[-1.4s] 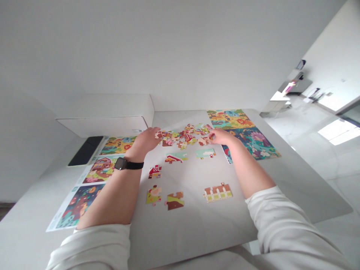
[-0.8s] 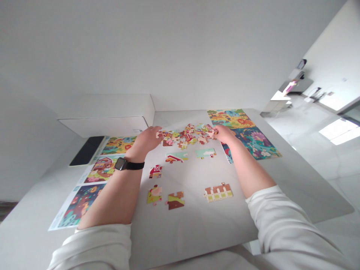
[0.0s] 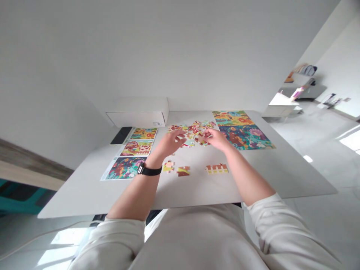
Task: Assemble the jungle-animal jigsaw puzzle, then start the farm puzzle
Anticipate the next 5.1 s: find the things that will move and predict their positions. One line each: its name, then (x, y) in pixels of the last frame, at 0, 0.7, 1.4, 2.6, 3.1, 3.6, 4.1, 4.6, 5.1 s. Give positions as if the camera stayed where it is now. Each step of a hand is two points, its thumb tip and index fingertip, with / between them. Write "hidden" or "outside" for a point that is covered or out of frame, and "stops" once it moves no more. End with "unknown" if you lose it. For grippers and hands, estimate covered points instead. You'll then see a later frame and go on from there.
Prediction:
orange and cream puzzle piece: (202, 137) (192, 156) (193, 153) (221, 157) (221, 158) stops
left hand: (185, 139)/(186, 135) (189, 151)/(188, 153) (191, 150)/(188, 153) (208, 171)/(213, 169) (214, 176)/(220, 173) stops
right hand: (201, 140)/(202, 136) (194, 151)/(194, 152) (194, 149)/(197, 150) (218, 156)/(221, 156) (219, 155)/(219, 156) (220, 155)/(219, 157) (221, 160)/(219, 153) (220, 163)/(218, 154) (223, 164)/(222, 161)

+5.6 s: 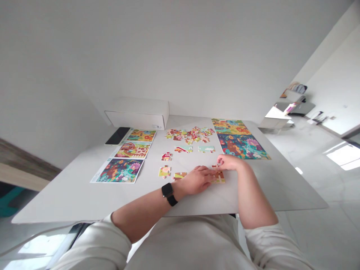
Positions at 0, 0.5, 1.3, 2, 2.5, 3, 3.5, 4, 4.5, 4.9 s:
pink pig puzzle piece: hidden hidden (211, 132) (214, 133) (201, 150) (189, 163) (186, 164) (185, 165) (179, 173) (175, 175)
left hand: (211, 183)/(218, 181) (200, 133)/(200, 136) (181, 112)/(175, 125) (177, 105)/(173, 119) (184, 133)/(184, 139) (188, 160)/(185, 161) (184, 159)/(181, 162) (172, 161)/(172, 160) (169, 173)/(170, 167) (174, 180)/(176, 172)
right hand: (217, 171)/(218, 165) (217, 150)/(216, 149) (213, 133)/(208, 131) (216, 132)/(218, 135) (204, 149)/(203, 146) (192, 162)/(192, 159) (191, 169)/(186, 159) (189, 170)/(185, 164) (183, 177)/(179, 173) (181, 181)/(178, 172)

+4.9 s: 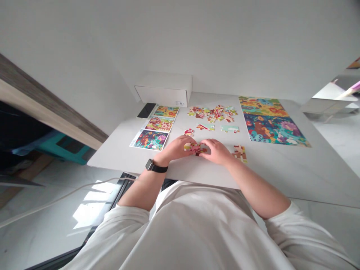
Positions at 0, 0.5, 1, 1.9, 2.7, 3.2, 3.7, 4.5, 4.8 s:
yellow-green and peach puzzle piece: (188, 147) (185, 148) (189, 149) (186, 147) (186, 141) stops
left hand: (195, 152)/(197, 146) (193, 153)/(195, 150) (196, 156)/(197, 153) (192, 153)/(194, 149) (185, 143)/(189, 141) (185, 141)/(189, 139) (182, 139)/(187, 138) (181, 132)/(187, 125) (187, 127)/(190, 122)
right hand: (201, 155)/(199, 147) (209, 155)/(205, 148) (212, 154)/(206, 149) (207, 157)/(202, 154) stops

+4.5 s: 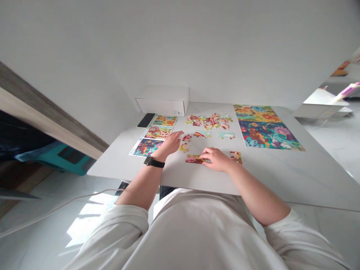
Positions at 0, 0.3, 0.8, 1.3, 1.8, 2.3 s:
left hand: (179, 139)/(184, 133) (184, 135)/(187, 130) (188, 140)/(186, 135) (186, 137)/(185, 134) (183, 122)/(183, 127) (197, 126)/(196, 123)
right hand: (203, 163)/(198, 159) (203, 163)/(198, 160) (204, 163)/(199, 160) (204, 162)/(199, 159) (214, 145)/(210, 145) (224, 116)/(220, 113)

